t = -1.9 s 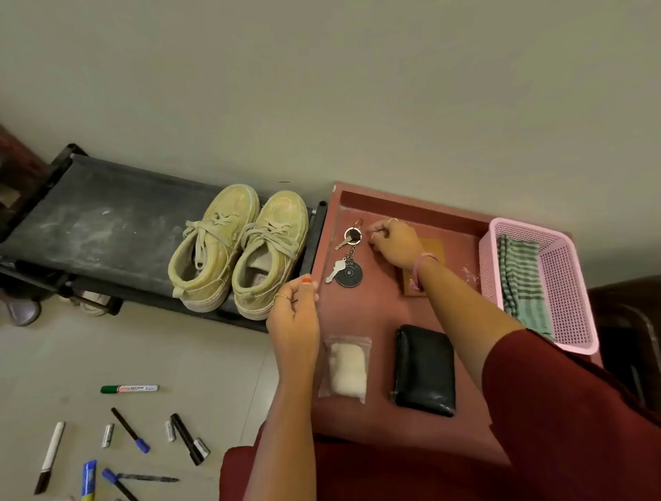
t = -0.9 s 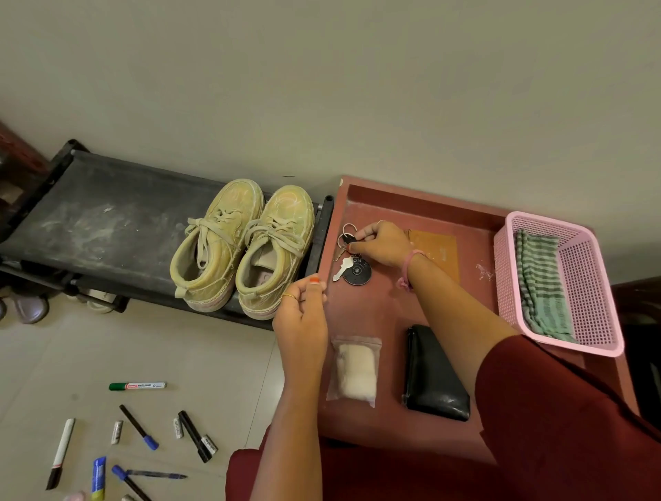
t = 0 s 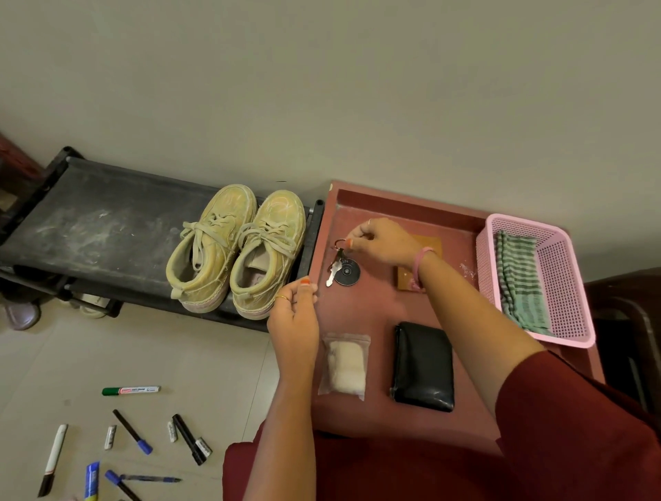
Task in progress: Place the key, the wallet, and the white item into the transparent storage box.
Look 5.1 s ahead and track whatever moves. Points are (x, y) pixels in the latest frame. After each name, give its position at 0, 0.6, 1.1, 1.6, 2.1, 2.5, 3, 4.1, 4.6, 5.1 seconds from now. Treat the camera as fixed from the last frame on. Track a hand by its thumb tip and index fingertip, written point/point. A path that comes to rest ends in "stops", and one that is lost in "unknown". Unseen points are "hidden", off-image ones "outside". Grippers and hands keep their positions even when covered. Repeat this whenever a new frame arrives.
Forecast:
keys with round keychain: (342, 264) (414, 257) outside hidden outside outside outside outside outside outside
left hand: (304, 285)/(316, 280) (343, 291)/(343, 273) outside unknown
right hand: (350, 241)/(349, 247) (428, 219)/(454, 242) unknown

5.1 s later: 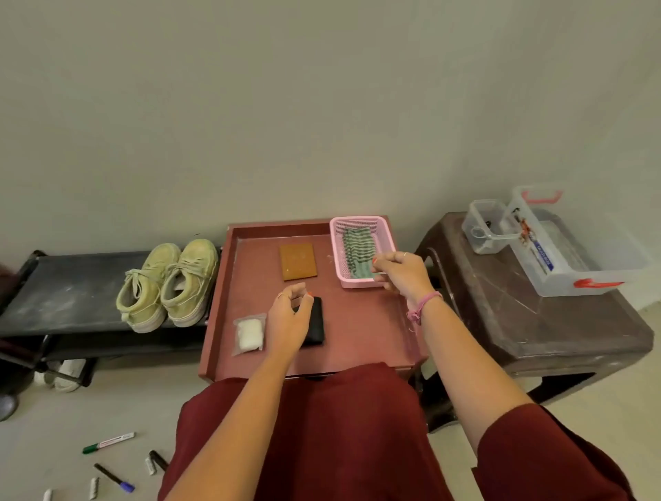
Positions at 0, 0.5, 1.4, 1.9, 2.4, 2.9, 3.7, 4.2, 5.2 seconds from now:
brown wallet: (299, 261) (299, 261) (311, 248) (340, 262) (367, 269) (447, 251) (560, 226) hidden hidden
black wallet: (314, 321) (314, 321) (304, 319) (302, 285) (340, 284) (403, 267) (592, 213) (551, 228) (555, 232)
left hand: (308, 295)/(305, 286) (288, 313)/(269, 305) (306, 318)/(288, 317) (295, 284)/(301, 278) (326, 279)/(331, 272) (391, 257)/(390, 252) (566, 283)/(551, 240) (567, 278)/(555, 245) (510, 277)/(496, 242)
right hand: (376, 264)/(373, 262) (311, 278)/(317, 274) (316, 259)/(320, 256) (353, 277)/(360, 264) (375, 289)/(370, 273) (429, 284)/(432, 267) (604, 224)/(605, 224) (569, 240)/(565, 240) (574, 210)/(573, 204)

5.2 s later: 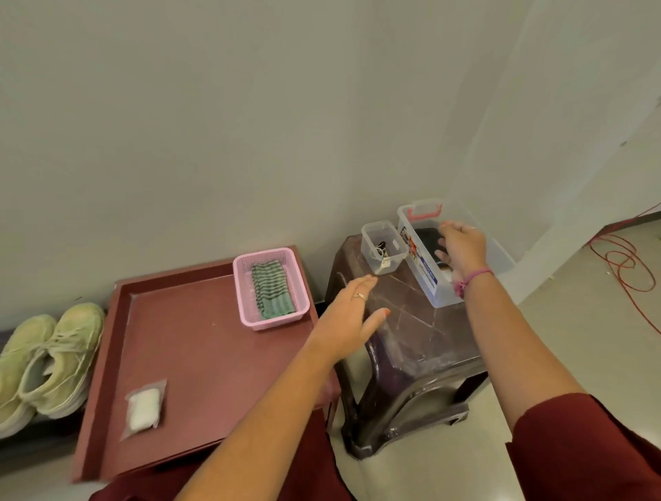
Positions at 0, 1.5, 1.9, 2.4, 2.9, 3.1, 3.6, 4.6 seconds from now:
white item in plastic packet: (144, 409) (144, 409) (139, 413) (132, 395) (163, 390) (202, 378) (358, 331) (452, 266)
left hand: (387, 306)/(375, 271) (55, 458)/(65, 446) (55, 453)/(64, 442) (82, 434)/(95, 424) (147, 412)/(149, 411) (190, 395)/(190, 394) (334, 336)/(338, 335) (449, 295)/(441, 265)
right hand: (439, 229)/(437, 223) (161, 404)/(164, 407) (135, 414)/(145, 422) (131, 400)/(139, 402) (177, 418)/(184, 385) (216, 398)/(218, 372) (372, 312)/(369, 309) (471, 259)/(467, 261)

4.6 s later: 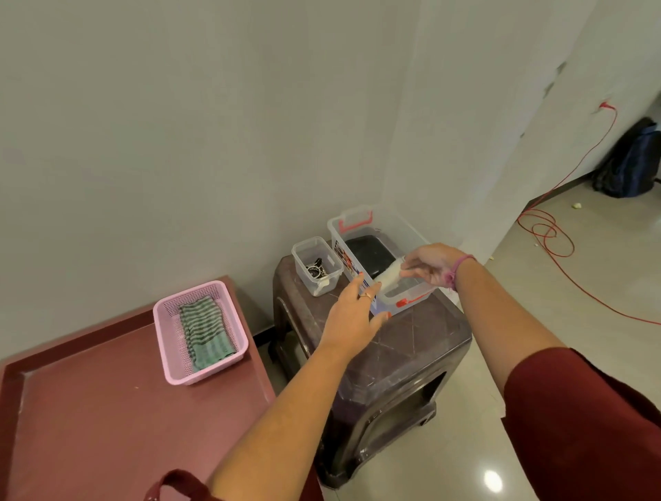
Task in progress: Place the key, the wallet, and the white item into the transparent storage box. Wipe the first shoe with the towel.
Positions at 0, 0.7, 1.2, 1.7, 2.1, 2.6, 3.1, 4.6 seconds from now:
white item in plastic packet: (388, 276) (394, 288) stops
green striped towel: (206, 332) (206, 332) (206, 332) (206, 332) (206, 332) (201, 332) (208, 330) outside
left hand: (388, 309)/(377, 277) (386, 302)/(376, 278) (346, 311)/(343, 304) (192, 376)/(201, 374) (91, 435)/(100, 431) (92, 434)/(103, 432) (103, 431)/(115, 430) outside
right hand: (405, 266)/(403, 268) (406, 278)/(410, 282) (393, 255)/(391, 256) (273, 296)/(269, 298) (220, 343)/(212, 348) (203, 332)/(215, 326) (197, 336)/(214, 328) outside

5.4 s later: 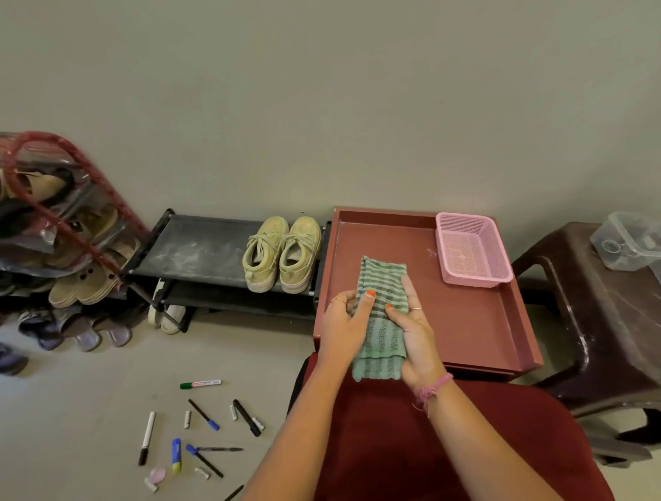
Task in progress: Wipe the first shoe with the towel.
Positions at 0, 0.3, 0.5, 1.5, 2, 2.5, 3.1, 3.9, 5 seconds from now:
green striped towel: (380, 318) (373, 300) (374, 296) (396, 311) (430, 322) (474, 326) (498, 346) (439, 271) (461, 292)
pale yellow sneaker: (299, 253) (299, 253) (299, 253) (299, 251) (307, 253) (367, 285) (418, 307) (414, 296) (428, 303)
left hand: (368, 289)/(367, 294) (286, 300)/(273, 285) (281, 301)/(265, 267) (284, 295)/(291, 261) (298, 287)/(299, 235) (363, 327)/(369, 260) (421, 343)/(419, 270) (434, 326)/(425, 267) (447, 341)/(440, 276)
right hand: (384, 308)/(399, 276) (375, 295)/(393, 268) (376, 293)/(394, 267) (400, 310)/(416, 288) (434, 319)/(455, 294) (477, 324)/(507, 293) (499, 344)/(522, 301) (437, 327)/(422, 279) (462, 353)/(442, 299)

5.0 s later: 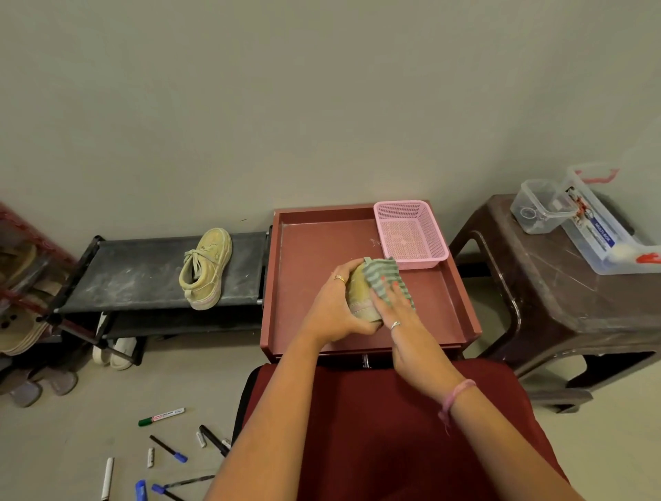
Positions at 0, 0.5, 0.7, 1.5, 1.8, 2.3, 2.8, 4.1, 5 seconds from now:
green striped towel: (386, 278) (385, 277) (362, 286) (379, 272) (365, 296) (357, 290) (374, 281) (328, 294) (313, 289)
pale yellow sneaker: (362, 293) (360, 290) (345, 273) (361, 295) (352, 273) (336, 274) (347, 285) (302, 303) (310, 315)
left hand: (379, 328)/(367, 265) (371, 326)/(358, 263) (367, 324)/(349, 264) (374, 327)/(355, 267) (364, 327)/(347, 267) (355, 329)/(339, 269) (364, 326)/(346, 267) (315, 340)/(291, 272) (324, 337)/(291, 289)
right hand: (398, 337)/(370, 287) (393, 331)/(371, 279) (383, 338)/(347, 297) (397, 318)/(365, 279) (395, 340)/(351, 311) (384, 337)/(348, 304) (396, 330)/(363, 293) (338, 342)/(317, 290) (337, 334)/(299, 294)

